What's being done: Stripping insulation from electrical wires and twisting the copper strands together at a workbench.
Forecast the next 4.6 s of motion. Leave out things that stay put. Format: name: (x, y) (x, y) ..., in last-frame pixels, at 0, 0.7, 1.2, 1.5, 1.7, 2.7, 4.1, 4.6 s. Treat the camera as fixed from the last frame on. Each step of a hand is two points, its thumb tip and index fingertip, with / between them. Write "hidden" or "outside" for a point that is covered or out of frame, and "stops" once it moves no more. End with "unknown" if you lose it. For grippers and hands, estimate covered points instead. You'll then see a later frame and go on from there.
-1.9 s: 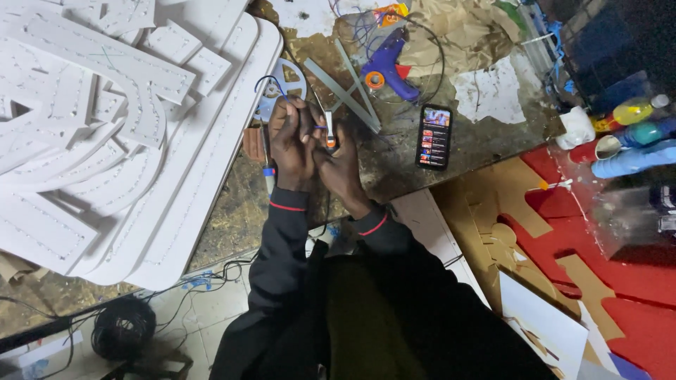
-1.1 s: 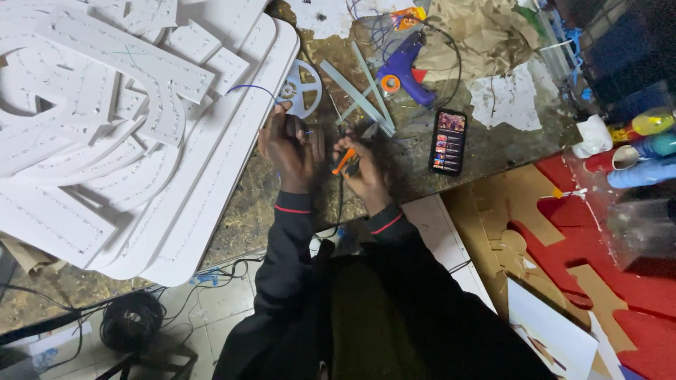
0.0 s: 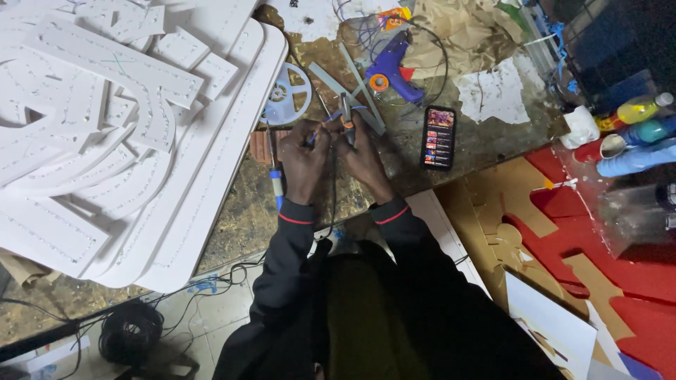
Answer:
orange and black pliers: (348, 123) (353, 123) (349, 134) (360, 135) (367, 126) (345, 141) (377, 128) (378, 122)
short blue wire: (330, 119) (334, 144) (345, 142) (339, 138) (328, 108) (265, 94) hidden hidden
left hand: (323, 127)/(326, 130) (299, 117)/(315, 122) (338, 126)/(340, 119) (343, 118)/(346, 118) (347, 106)/(351, 105) (278, 104)/(281, 104) (344, 129)/(341, 125) (316, 128)/(324, 123)
right hand: (331, 131)/(332, 110) (339, 128)/(339, 118) (331, 146)/(330, 141) (339, 146)/(338, 141) (351, 147)/(349, 121) (332, 142)/(340, 139) (362, 140)/(363, 114) (368, 126)/(360, 119)

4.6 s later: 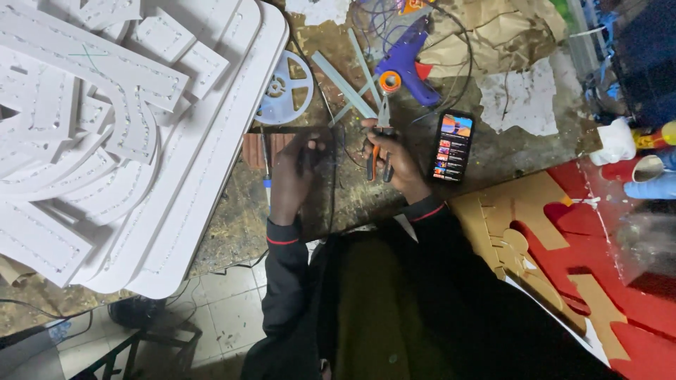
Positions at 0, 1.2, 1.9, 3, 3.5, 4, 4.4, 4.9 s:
orange and black pliers: (382, 129) (406, 158) (324, 167) (401, 156) (351, 154) (356, 146) (386, 157) (365, 141)
short black wire: hidden hidden hidden hidden (289, 138) (294, 80) (280, 72) (331, 138)
left hand: (309, 142)/(319, 135) (371, 150)/(365, 147) (307, 181)/(313, 176) (388, 162)/(391, 150) (319, 143)/(321, 144) (324, 104)/(337, 116) (301, 85)/(314, 90) (320, 116)/(328, 120)
right hand: (370, 134)/(363, 122) (389, 172)/(384, 145) (304, 173)/(314, 150) (402, 146)/(400, 139) (344, 164)/(344, 160) (340, 145)/(341, 146) (380, 144)/(393, 136) (342, 145)/(341, 144)

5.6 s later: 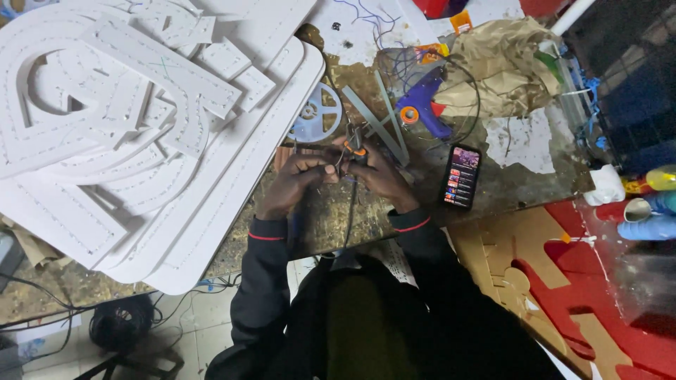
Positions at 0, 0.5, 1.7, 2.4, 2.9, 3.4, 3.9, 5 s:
orange and black pliers: (357, 149) (378, 146) (350, 151) (369, 138) (352, 143) (353, 155) (383, 168) (365, 175)
short black wire: (340, 164) (355, 153) (303, 127) (318, 122) (311, 100) (302, 108) (353, 120) hidden
left hand: (338, 164)/(337, 176) (355, 155)/(348, 169) (326, 135)/(325, 136) (334, 126)/(328, 129) (326, 111)/(338, 119) (315, 112)/(325, 126) (348, 124)/(353, 137) (371, 149)/(371, 132)
right hand: (340, 163)/(337, 136) (363, 154)/(362, 142) (334, 151)/(334, 137) (348, 140)/(350, 131) (343, 153)/(341, 145) (332, 150)/(338, 146) (368, 161)/(373, 161) (357, 187)/(352, 169)

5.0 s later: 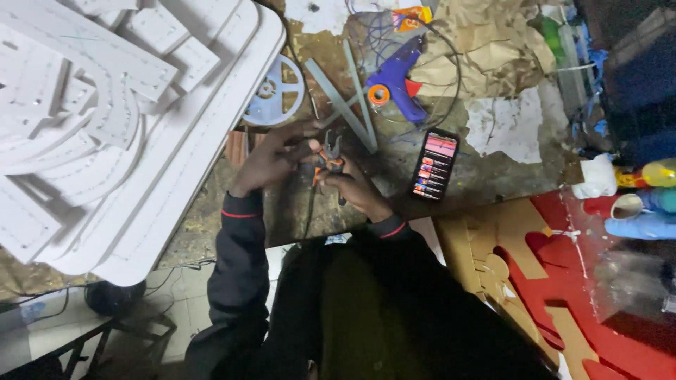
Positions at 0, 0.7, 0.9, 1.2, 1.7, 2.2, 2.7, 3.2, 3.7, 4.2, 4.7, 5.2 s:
orange and black pliers: (331, 161) (297, 185) (314, 187) (368, 197) (416, 186) (392, 174) (353, 180) (356, 182) (334, 179) (297, 171) (318, 156) (346, 148)
short blue wire: hidden hidden hidden hidden hidden (356, 162) (334, 139) (333, 128) (292, 130) (253, 122) (242, 97) (251, 89)
left hand: (320, 142)/(324, 120) (274, 176)/(278, 165) (286, 165)/(293, 157) (318, 138)/(328, 135) (383, 186)/(384, 166) (344, 180)/(345, 181) (324, 167)/(328, 151) (342, 164)/(344, 159) (316, 168)/(312, 168) (279, 162)/(277, 162) (273, 133)/(287, 130) (267, 103)/(276, 108)
right hand: (322, 175)/(317, 156) (284, 200)/(280, 174) (304, 202)/(301, 178) (350, 209)/(354, 176) (394, 194)/(403, 170) (375, 177)/(378, 160) (334, 187)/(344, 165) (353, 185)/(355, 165) (315, 190)/(331, 155) (275, 183)/(293, 149) (292, 164)/(298, 144) (331, 152)/(338, 151)

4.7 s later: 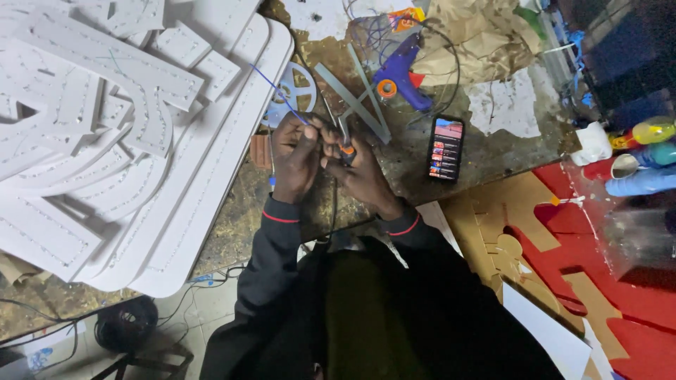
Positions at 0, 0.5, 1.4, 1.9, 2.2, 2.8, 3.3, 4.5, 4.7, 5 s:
orange and black pliers: (346, 147) (361, 143) (363, 149) (390, 141) (372, 133) (347, 142) (349, 150) (333, 155) (330, 156) (345, 149)
short blue wire: (281, 95) (283, 90) (352, 126) (369, 139) (354, 139) (325, 136) (311, 122) (290, 131) (286, 118) (304, 109)
left hand: (312, 124)/(321, 123) (298, 101)/(306, 105) (337, 134)/(340, 140) (361, 140)/(366, 150) (347, 141)/(349, 153) (299, 147)/(286, 166) (337, 132)/(336, 128) (320, 140)/(320, 139) (304, 131)/(312, 133) (323, 122)/(332, 127)
right hand: (323, 157)/(328, 138) (348, 148)/(354, 147) (342, 154)/(351, 151) (375, 154)/(374, 139) (361, 148)/(357, 126) (331, 150)/(334, 126) (333, 163)/(335, 143) (320, 168)/(320, 139) (313, 172)/(315, 147) (332, 168)/(335, 150)

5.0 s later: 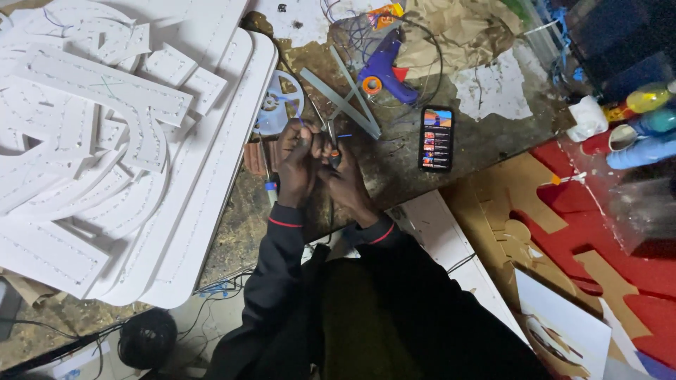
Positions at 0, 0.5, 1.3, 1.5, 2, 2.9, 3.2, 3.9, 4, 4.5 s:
orange and black pliers: (334, 151) (356, 145) (363, 144) (361, 152) (370, 147) (370, 155) (372, 144) (380, 122) (382, 120) (355, 131)
short blue wire: hidden hidden hidden hidden hidden (332, 146) (332, 148) (350, 146) (349, 146) (316, 150)
left hand: (306, 127)/(316, 132) (290, 120)/(299, 124) (339, 64)/(349, 77) (313, 51)/(294, 34) (320, 141)/(320, 140) (319, 153)/(319, 153) (323, 156)/(325, 157) (347, 156)/(352, 156) (344, 162)/(348, 156) (305, 163)/(313, 159)
right hand: (323, 171)/(323, 153) (341, 146)/(344, 137) (346, 150)/(353, 141) (349, 153)/(352, 148) (354, 154)/(361, 134) (358, 155)/(355, 156) (358, 144)/(353, 138) (355, 132)/(364, 117) (356, 127)/(363, 116) (332, 133)/(340, 124)

